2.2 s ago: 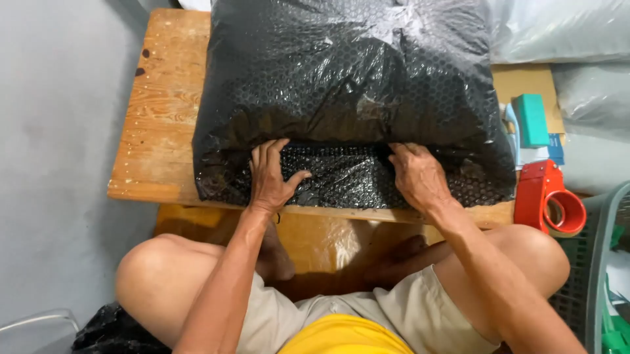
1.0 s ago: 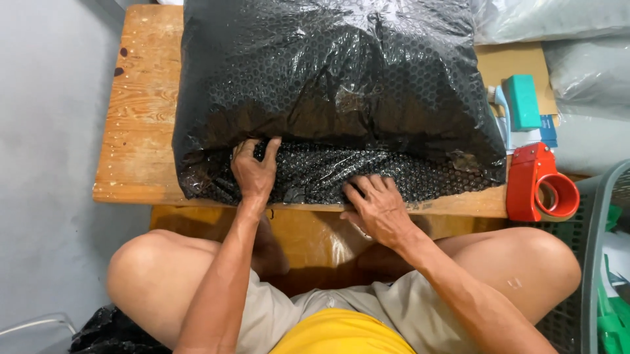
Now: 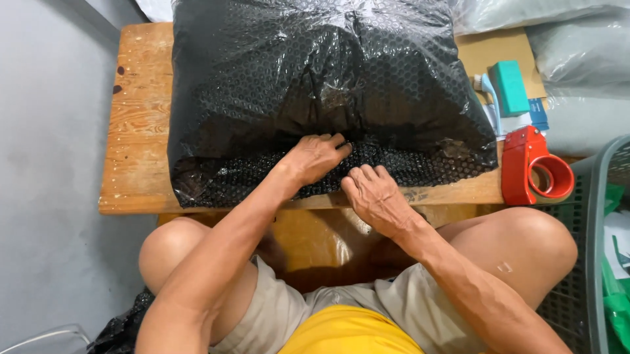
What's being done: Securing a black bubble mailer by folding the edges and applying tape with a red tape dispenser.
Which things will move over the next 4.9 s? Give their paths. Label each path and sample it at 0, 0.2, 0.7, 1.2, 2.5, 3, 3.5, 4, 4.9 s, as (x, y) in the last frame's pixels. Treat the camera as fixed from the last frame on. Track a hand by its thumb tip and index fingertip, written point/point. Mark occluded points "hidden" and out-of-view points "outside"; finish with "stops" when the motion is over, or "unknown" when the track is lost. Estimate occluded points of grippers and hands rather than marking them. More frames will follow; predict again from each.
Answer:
left hand: (328, 152)/(347, 148) (346, 148)/(343, 150) (324, 119)/(325, 119) (348, 137)/(341, 128) (382, 130)/(379, 135) (387, 125)/(378, 130) (384, 126)/(381, 129) (388, 119)/(380, 127) (388, 113)/(382, 123)
right hand: (348, 184)/(355, 188) (350, 180)/(356, 185) (353, 171)/(355, 178) (352, 164)/(356, 171) (359, 183)/(359, 170) (363, 180)/(368, 180) (365, 179)/(367, 180) (364, 183)/(367, 186) (363, 186)/(365, 190)

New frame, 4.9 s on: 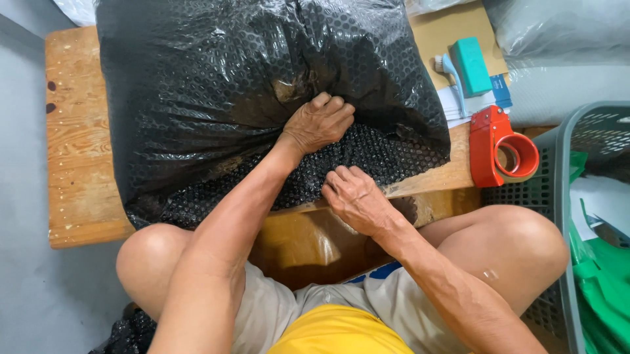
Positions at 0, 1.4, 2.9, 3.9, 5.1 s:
black bubble mailer: (266, 90) (274, 86) (242, 73) (252, 62) (251, 56)
left hand: (348, 108)/(344, 118) (222, 129)/(221, 123) (223, 161)/(217, 163) (219, 139)/(202, 131) (214, 142)/(201, 137)
right hand: (329, 188)/(332, 191) (324, 191)/(327, 189) (311, 137)/(299, 124) (329, 116)/(340, 100) (319, 118)/(319, 81)

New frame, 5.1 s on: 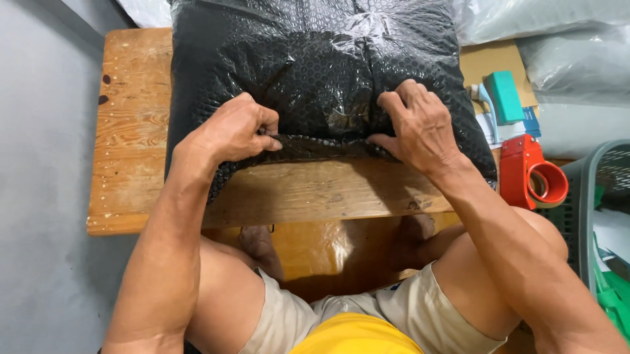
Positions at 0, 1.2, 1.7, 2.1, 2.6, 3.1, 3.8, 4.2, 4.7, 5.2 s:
black bubble mailer: (320, 74) (327, 105) (328, 101) (327, 97) (325, 99) (325, 95) (337, 99) stops
red tape dispenser: (529, 174) (529, 174) (529, 174) (529, 174) (529, 169) (527, 167) (461, 206) (415, 224) (397, 229) (401, 239)
left hand: (275, 149)/(264, 143) (370, 139)/(390, 116) (384, 138)/(384, 121) (378, 143)/(388, 120) (378, 134)/(385, 126) (387, 151)/(390, 132) (385, 132)/(417, 129) (382, 158)/(397, 156) (381, 185)/(375, 158) (383, 187)/(377, 160)
right hand: (373, 134)/(382, 101) (387, 153)/(382, 148) (378, 187)/(384, 175) (400, 221)/(404, 208) (555, 174)/(559, 170) (530, 171)/(540, 177) (478, 234)/(472, 209) (423, 243)/(418, 229) (384, 257)/(399, 244) (388, 269)/(406, 259)

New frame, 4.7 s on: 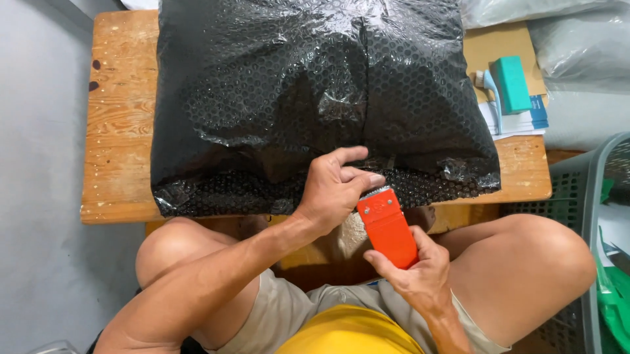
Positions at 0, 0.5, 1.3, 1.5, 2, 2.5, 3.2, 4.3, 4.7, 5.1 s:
red tape dispenser: (388, 229) (390, 240) (392, 243) (389, 235) (406, 210) (615, 146) (515, 177) stops
piece of clear tape: hidden (373, 193) (373, 188) (373, 184) (388, 165) (410, 138) (393, 159) (358, 181) (386, 170) (359, 141)
left hand: (370, 183)/(366, 153) (372, 185)/(368, 155) (365, 172)/(360, 143) (366, 172)/(360, 140) (416, 245)/(428, 242) (350, 148)/(369, 107) (306, 136)/(362, 120) (332, 200)/(362, 166) (340, 203)/(329, 161) (322, 178)/(324, 151)
right hand: (373, 257)/(389, 244) (376, 270)/(396, 260) (375, 272)/(390, 258) (373, 263)/(392, 254) (398, 252)/(405, 220) (595, 166)/(626, 162) (504, 173)/(511, 144) (373, 188)/(376, 190) (399, 191)/(405, 187) (341, 178)/(373, 145)

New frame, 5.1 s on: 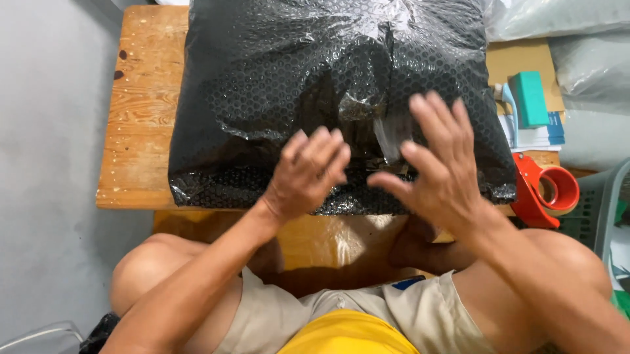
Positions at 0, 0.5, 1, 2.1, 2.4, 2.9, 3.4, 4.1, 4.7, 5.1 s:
black bubble mailer: (340, 93) (338, 92) (338, 89) (337, 89) (338, 88) (338, 78) stops
piece of clear tape: (391, 138) (350, 102) (354, 105) (370, 116) (370, 113) (394, 111) (404, 107) (363, 146) (361, 146) (368, 134)
left hand: (344, 174)/(349, 147) (334, 157)/(348, 128) (349, 230)/(350, 169) (324, 179)/(322, 173) (326, 169)/(325, 167) (327, 145)/(332, 140) (326, 155)/(324, 150) (331, 160)/(319, 160) (290, 145)/(290, 105) (298, 130)/(294, 128)
right hand: (368, 173)/(407, 141) (341, 152)/(353, 99) (341, 136)/(359, 103) (363, 144)/(376, 117) (365, 140)/(378, 116) (384, 143)/(404, 116) (400, 134)/(411, 112) (368, 160)/(375, 159) (367, 163)/(375, 157) (365, 159)/(381, 146)

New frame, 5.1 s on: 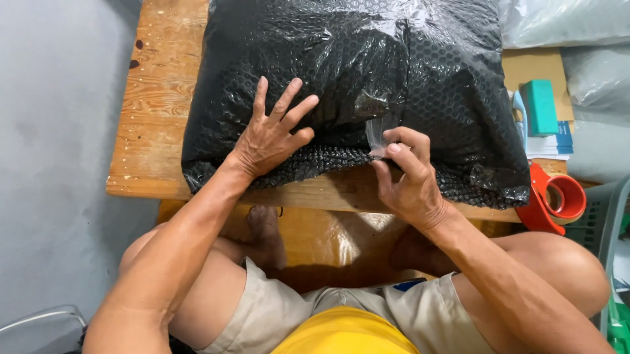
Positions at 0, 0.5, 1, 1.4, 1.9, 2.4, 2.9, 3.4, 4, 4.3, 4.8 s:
black bubble mailer: (351, 79) (346, 69) (350, 65) (355, 64) (355, 60) (352, 59) (352, 59) (353, 59) (349, 59) stops
piece of clear tape: (380, 136) (375, 106) (383, 73) (395, 80) (437, 61) (398, 84) (403, 87) (396, 92) (382, 106) (357, 132) (361, 116)
left hand: (307, 131)/(304, 127) (317, 150)/(297, 136) (329, 120)/(317, 111) (358, 107)/(351, 105) (357, 107)/(350, 104) (357, 109)/(349, 107) stops
right hand: (375, 160)/(392, 147) (373, 131)/(390, 117) (373, 104)/(396, 83) (388, 117)/(409, 90) (425, 98)/(448, 72) (401, 124)/(409, 94) (401, 139)/(416, 95) (420, 114)/(408, 98) (378, 132)/(398, 111) (372, 132)/(376, 125) (368, 121)/(377, 114)

